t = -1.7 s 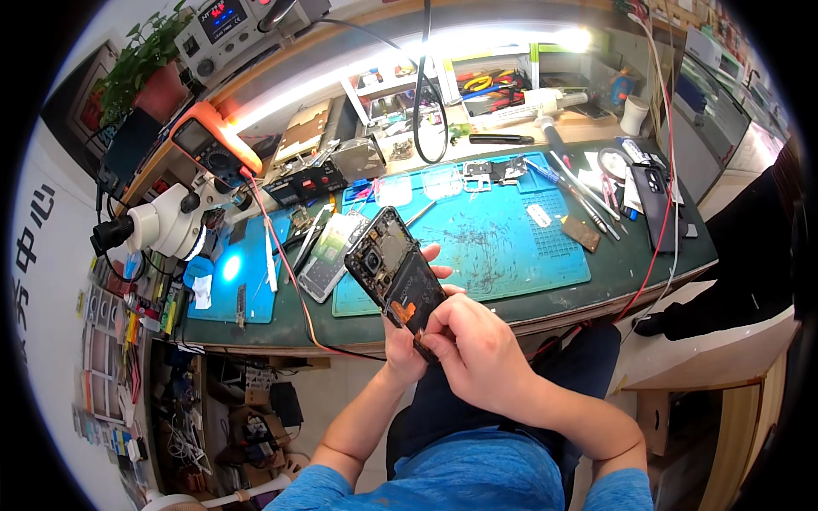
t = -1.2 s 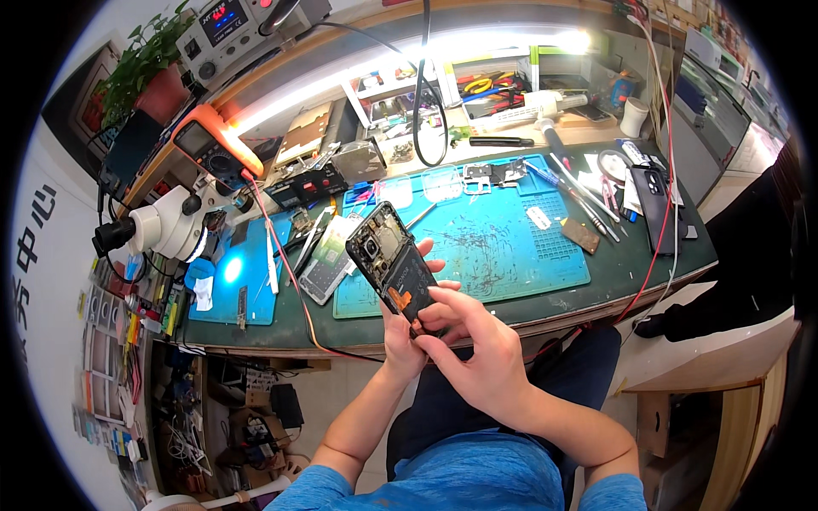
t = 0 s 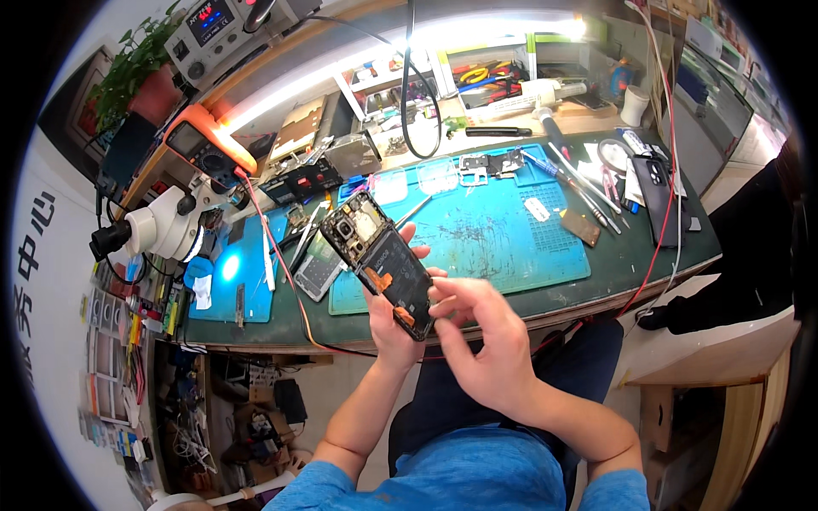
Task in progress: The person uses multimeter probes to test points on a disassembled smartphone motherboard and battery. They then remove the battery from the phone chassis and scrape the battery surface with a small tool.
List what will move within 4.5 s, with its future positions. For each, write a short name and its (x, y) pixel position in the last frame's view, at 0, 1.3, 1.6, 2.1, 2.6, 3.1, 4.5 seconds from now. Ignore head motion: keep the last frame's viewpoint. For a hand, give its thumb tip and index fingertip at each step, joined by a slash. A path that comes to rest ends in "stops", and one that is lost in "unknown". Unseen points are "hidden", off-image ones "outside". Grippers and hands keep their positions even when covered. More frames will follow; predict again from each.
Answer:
opened smartphone chassis: (382, 264) (395, 273) (396, 265) (403, 258) (403, 255) (407, 259) (434, 260)
black phone battery with orange tab: (397, 280) (410, 283) (413, 274) (416, 268) (416, 261) (414, 273) (437, 259)
left hand: (370, 293)/(394, 234) (410, 333)/(412, 242) (410, 307)/(420, 243) (422, 305)/(416, 239) (421, 303)/(421, 241) (377, 271)/(425, 230) (440, 307)/(438, 262)
right hand: (435, 323)/(438, 273) (413, 314)/(412, 317) (415, 313)/(421, 310) (429, 304)/(430, 265) (426, 306)/(421, 267) (453, 283)/(451, 258) (427, 291)/(428, 290)

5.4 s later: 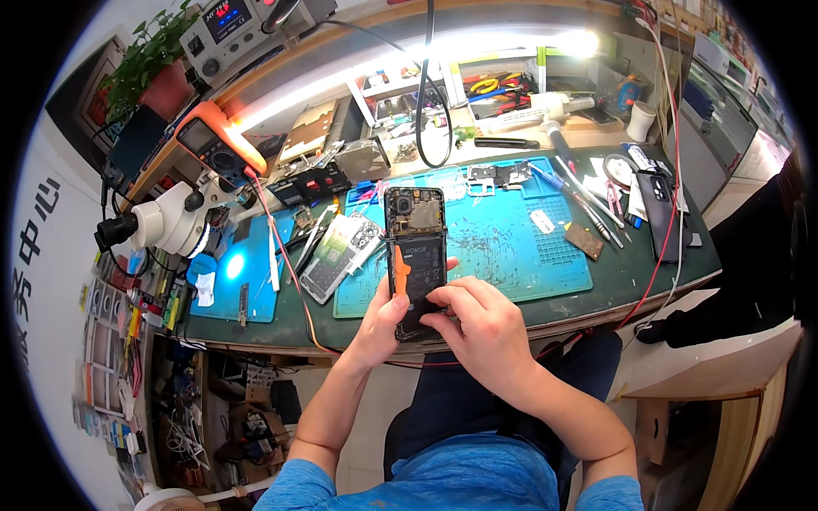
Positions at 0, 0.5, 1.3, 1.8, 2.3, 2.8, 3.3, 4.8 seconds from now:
opened smartphone chassis: (417, 262) (424, 269) (438, 285) (443, 285) (444, 282) (445, 282) (438, 274) (453, 277)
black phone battery with orange tab: (419, 273) (425, 275) (434, 287) (440, 285) (441, 284) (444, 283) (439, 284) (455, 282)
left hand: (402, 292)/(429, 252) (399, 287)/(429, 264) (415, 295)/(444, 283) (425, 297)/(450, 284) (424, 294)/(449, 283) (428, 297)/(449, 276) (421, 294)/(437, 265) (438, 328)/(446, 269)
right hand: (433, 320)/(437, 300) (432, 324)/(427, 307) (439, 321)/(438, 312) (443, 323)/(446, 315) (446, 322)/(450, 315) (449, 326)/(452, 317) (452, 330)/(453, 327) (433, 313)/(435, 335)

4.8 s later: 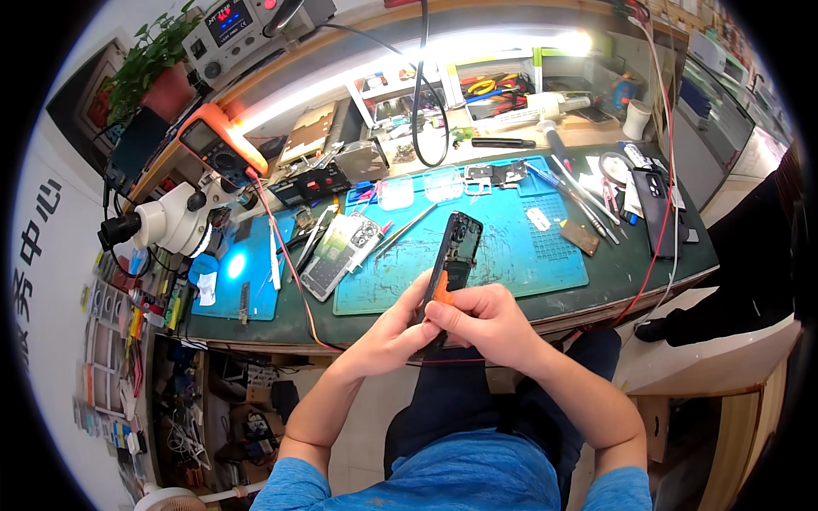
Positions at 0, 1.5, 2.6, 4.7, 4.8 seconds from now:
opened smartphone chassis: (450, 273) (415, 238) (419, 253) (442, 257) (441, 256)
black phone battery with orange tab: (451, 278) hidden (416, 260) (443, 271) (443, 269)
left hand: (435, 324)/(443, 267) (429, 298)/(405, 228) (399, 267)/(413, 242) (429, 304)/(432, 271) (430, 305)/(436, 264)
right hand: (430, 309)/(432, 331) (410, 282)/(435, 287) (419, 281)/(426, 266) (459, 270)/(453, 246) (457, 269)/(451, 245)

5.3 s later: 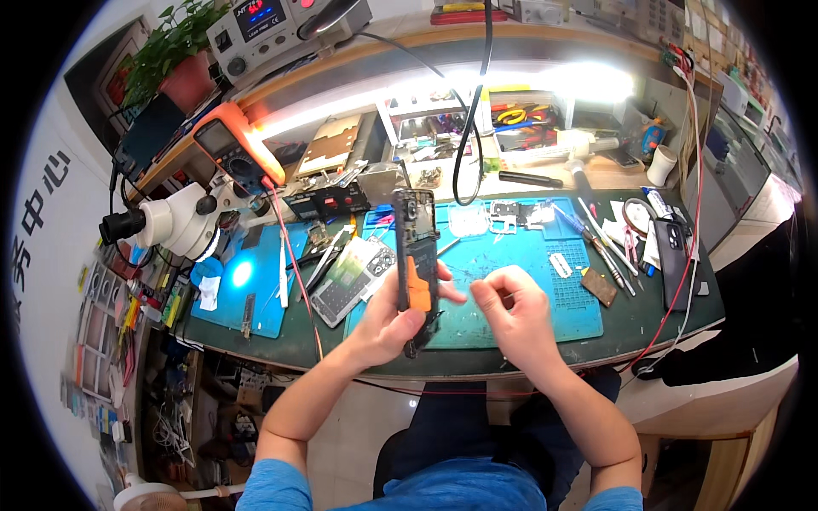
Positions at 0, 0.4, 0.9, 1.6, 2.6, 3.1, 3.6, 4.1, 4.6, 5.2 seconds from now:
opened smartphone chassis: (418, 270) (449, 267) (441, 285) (442, 286) (440, 274) (440, 279) (441, 287) (438, 288) (435, 285) (421, 270)
black phone battery with orange tab: (423, 278) (453, 276) (447, 287) (449, 288) (448, 285) (447, 284) (451, 288) (452, 292) (450, 295) (463, 263)
left hand: (425, 313)/(446, 266) (454, 316)/(455, 255) (451, 326)/(458, 291) (446, 329)/(460, 288) (453, 329)/(453, 266) (453, 331)/(459, 285) (445, 335)/(456, 282) (443, 335)/(453, 273) (435, 325)/(458, 273) (435, 304)/(442, 264)
right hand: (468, 290)/(474, 295) (438, 296)/(443, 314) (436, 311)/(439, 330) (439, 318)/(447, 334) (442, 298)/(456, 291) (436, 314)/(456, 324) (441, 319)/(457, 330) (447, 321)/(469, 333) (461, 312)/(478, 331) (476, 249)/(478, 254)

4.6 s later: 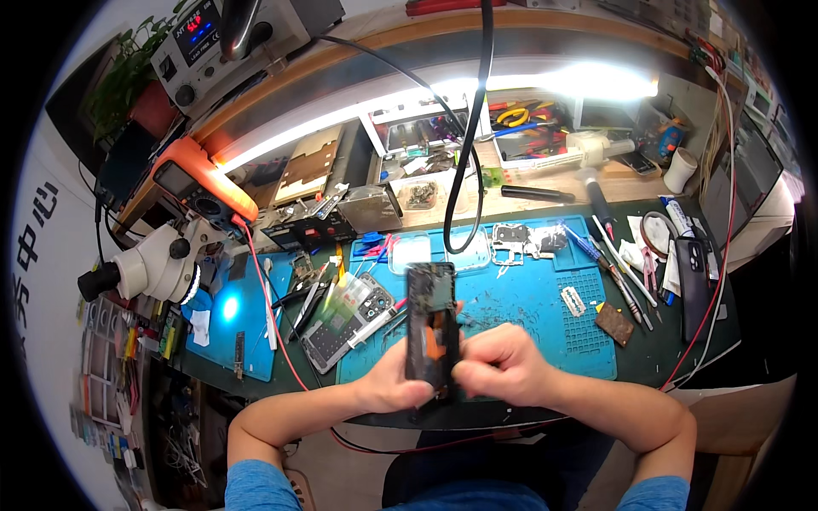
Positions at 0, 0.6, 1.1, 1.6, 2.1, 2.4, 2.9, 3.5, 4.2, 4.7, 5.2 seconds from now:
opened smartphone chassis: (428, 335) (412, 314) (414, 311) (411, 306) (418, 301) (425, 299) (415, 289) (240, 361) (253, 321) (246, 330) (246, 330)
black phone battery with orange tab: (445, 347) (459, 311) (465, 311) (472, 307) (477, 316) (479, 320) (490, 361) (495, 308) (501, 368) (509, 367) (517, 343)
left hand: (427, 390)/(455, 312) (429, 355)/(436, 302) (423, 347)/(433, 304) (411, 346)/(433, 301) (430, 310)/(435, 299) (435, 313)/(440, 308) (419, 301)/(429, 282) (229, 360)/(242, 343) (230, 319)/(224, 316) (415, 382)/(421, 356) (479, 341)/(494, 333)
right hand: (457, 371)/(477, 387) (473, 295)/(476, 297) (468, 300)/(487, 319) (479, 297)/(470, 293) (464, 310)/(464, 297) (472, 313)/(468, 297) (502, 359)/(495, 345) (525, 278)/(493, 259) (500, 397)/(496, 340) (519, 380)/(513, 338) (531, 337)/(523, 317)

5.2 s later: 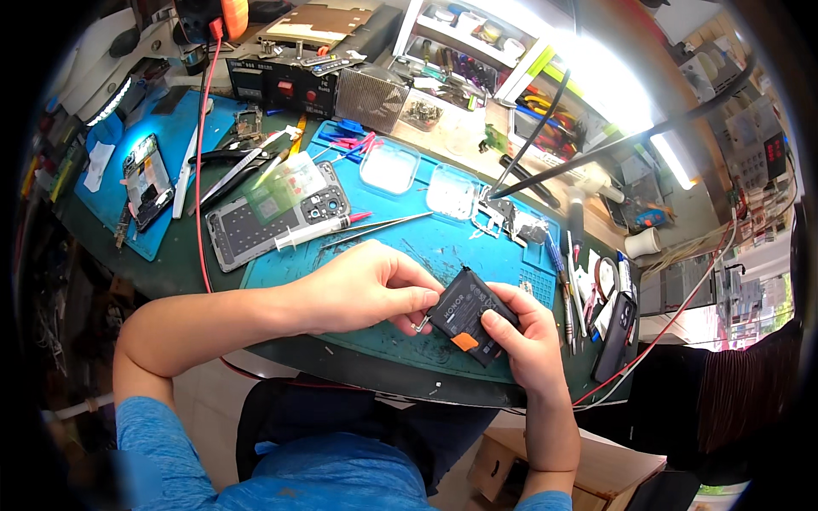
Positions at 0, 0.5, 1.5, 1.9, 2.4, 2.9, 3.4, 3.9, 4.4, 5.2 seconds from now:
black phone battery with orange tab: (474, 316) (399, 311) stops
metal tweezers: (376, 227) (376, 227) (418, 223) (533, 368) (492, 355) (486, 354) (485, 358) (465, 362) (448, 348) (445, 342)
left hand: (438, 298)/(447, 294) (421, 297)/(432, 269) (377, 233)/(384, 226) (489, 356)/(519, 344) (362, 377)/(386, 329) (362, 375)/(400, 340) (361, 361)/(384, 331) unknown
right hand: (486, 315)/(477, 290) (571, 323)/(576, 313) (548, 316)/(552, 305) (467, 343)/(482, 315) (471, 342)/(480, 318) (468, 340)/(475, 317) (461, 350)/(473, 328) (449, 348)/(454, 332) (439, 349)/(447, 330) (436, 347)/(445, 326)

